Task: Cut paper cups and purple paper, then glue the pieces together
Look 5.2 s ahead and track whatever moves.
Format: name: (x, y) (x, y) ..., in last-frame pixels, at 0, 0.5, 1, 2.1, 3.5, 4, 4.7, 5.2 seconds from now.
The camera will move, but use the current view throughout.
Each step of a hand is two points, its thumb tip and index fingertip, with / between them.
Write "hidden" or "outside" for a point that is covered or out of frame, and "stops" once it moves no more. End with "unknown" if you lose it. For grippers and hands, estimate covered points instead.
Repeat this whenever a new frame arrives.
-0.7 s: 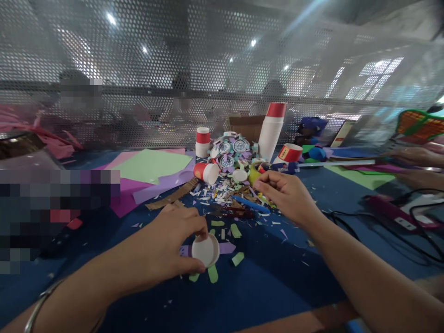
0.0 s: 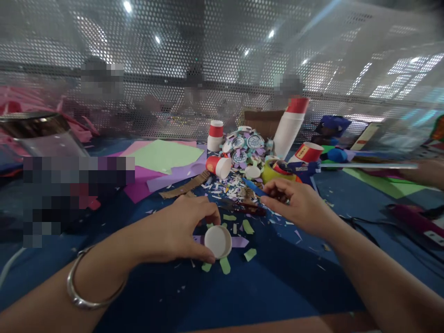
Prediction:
blue marker pen: (258, 191) (254, 211) (229, 220) (231, 227) (231, 236) (224, 232) (224, 220) (226, 224)
left hand: (216, 258)/(216, 229) (213, 266)/(220, 226) (213, 264)/(219, 228) (215, 267)/(218, 231) (215, 271)/(218, 233) (215, 269)/(217, 234) (216, 265)/(214, 232) (215, 269)/(214, 233)
right hand: (261, 198)/(264, 199) (252, 210)/(254, 211) (229, 223)/(228, 223) (234, 227)/(231, 229) (233, 232)/(232, 243) (227, 218)/(232, 231) (227, 212)/(227, 220) (230, 218)/(227, 223)

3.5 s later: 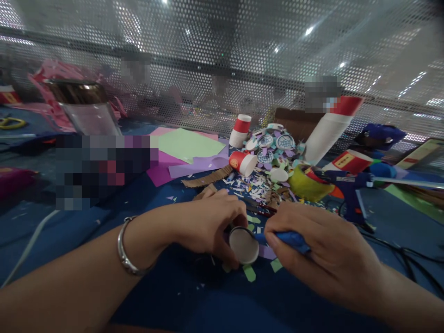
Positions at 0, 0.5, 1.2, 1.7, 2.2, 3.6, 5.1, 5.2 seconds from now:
blue marker pen: (281, 240) (267, 233) (264, 219) (266, 224) (267, 226) (282, 230) (269, 226) (269, 227)
right hand: (272, 235)/(271, 247) (261, 217)/(267, 233) (262, 210)/(260, 220) (265, 217)/(261, 222) (266, 220)/(263, 226) (278, 216)/(279, 229) (266, 220)/(264, 225) (267, 221)/(264, 226)

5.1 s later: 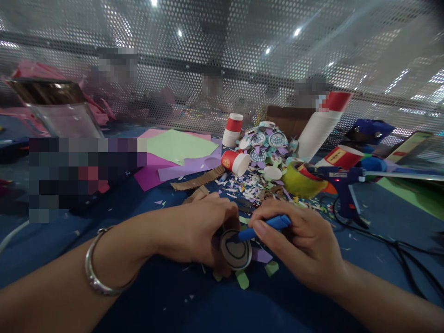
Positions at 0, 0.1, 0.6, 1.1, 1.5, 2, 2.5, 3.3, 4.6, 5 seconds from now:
blue marker pen: (260, 229) (260, 230) (270, 239) (265, 229) (270, 236) (272, 232) (275, 234) (264, 238) (270, 229) (274, 234)
right hand: (257, 223)/(255, 230) (257, 225)/(254, 231) (266, 227)/(268, 243) (264, 223)/(262, 231) (267, 226)/(266, 239) (269, 224)/(268, 233) (272, 224)/(272, 237) (263, 231)/(260, 238) (268, 220)/(266, 229) (270, 224)/(269, 234)

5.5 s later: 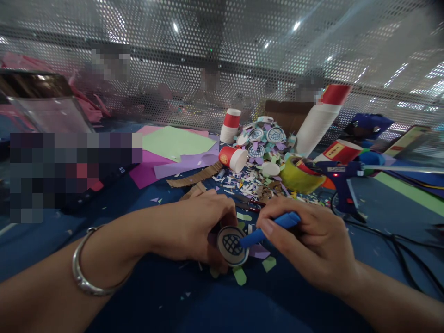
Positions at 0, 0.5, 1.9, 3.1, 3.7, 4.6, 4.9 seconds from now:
blue marker pen: (267, 232) (271, 225) (262, 231) (273, 232) (273, 237) (263, 244) (256, 235)
right hand: (265, 221)/(264, 232) (270, 212)/(268, 225) (261, 227)/(256, 232) (270, 224)/(269, 235) (271, 228)/(271, 241) (261, 230)/(259, 242) (255, 229)/(252, 236)

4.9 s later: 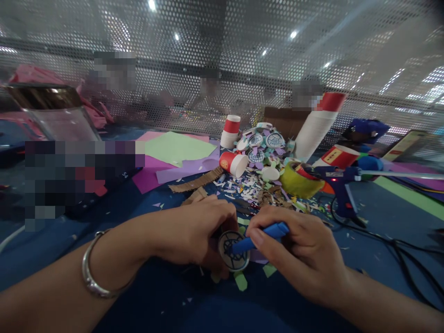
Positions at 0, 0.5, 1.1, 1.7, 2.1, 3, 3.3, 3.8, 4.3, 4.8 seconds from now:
blue marker pen: (257, 240) (253, 242) (254, 235) (258, 227) (260, 225) (267, 225) (273, 228) (267, 228) (264, 228) (260, 244)
right hand: (256, 234)/(253, 240) (252, 236)/(249, 243) (251, 232)/(248, 234) (254, 223)/(250, 228) (257, 220)/(255, 227) (265, 218)/(263, 226) (267, 218)/(267, 228) (264, 221)/(262, 228) (260, 224)/(260, 231) (259, 235)/(257, 245)

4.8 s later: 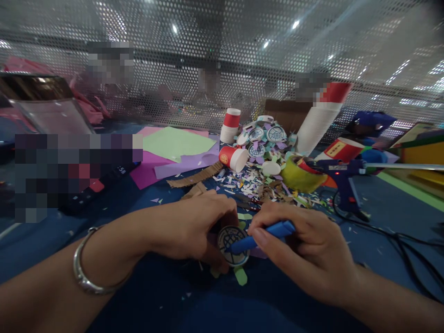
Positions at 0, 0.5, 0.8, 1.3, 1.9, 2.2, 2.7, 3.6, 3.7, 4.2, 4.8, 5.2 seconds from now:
white paper cup base with purple strap: (233, 245) (233, 246) (233, 245) (233, 245) (233, 245) (233, 245) (234, 245) (234, 245) (233, 245) (234, 244) (229, 197) (237, 177)
blue marker pen: (259, 239) (260, 240) (263, 240) (266, 241) (271, 243) (273, 241) (277, 232) (276, 228) (279, 229) (288, 220) (294, 177) (319, 159)
left hand: (229, 276)/(230, 234) (227, 273)/(230, 233) (225, 272)/(230, 233) (225, 273)/(230, 233) (223, 271)/(230, 232) (225, 272)/(231, 232) (228, 275)/(233, 233) (228, 276)/(233, 233) (229, 275)/(232, 233) (228, 270)/(235, 228) (226, 211)/(229, 188) (240, 190)/(235, 167)
right hand: (259, 230)/(257, 240) (258, 234)/(254, 246) (260, 233)/(258, 245) (262, 235)/(261, 247) (266, 235)/(268, 249) (268, 232)/(270, 245) (274, 219)/(275, 236) (272, 218)/(274, 232) (273, 219)/(275, 232) (283, 209)/(281, 222) (294, 177)/(289, 174) (323, 163)/(318, 156)

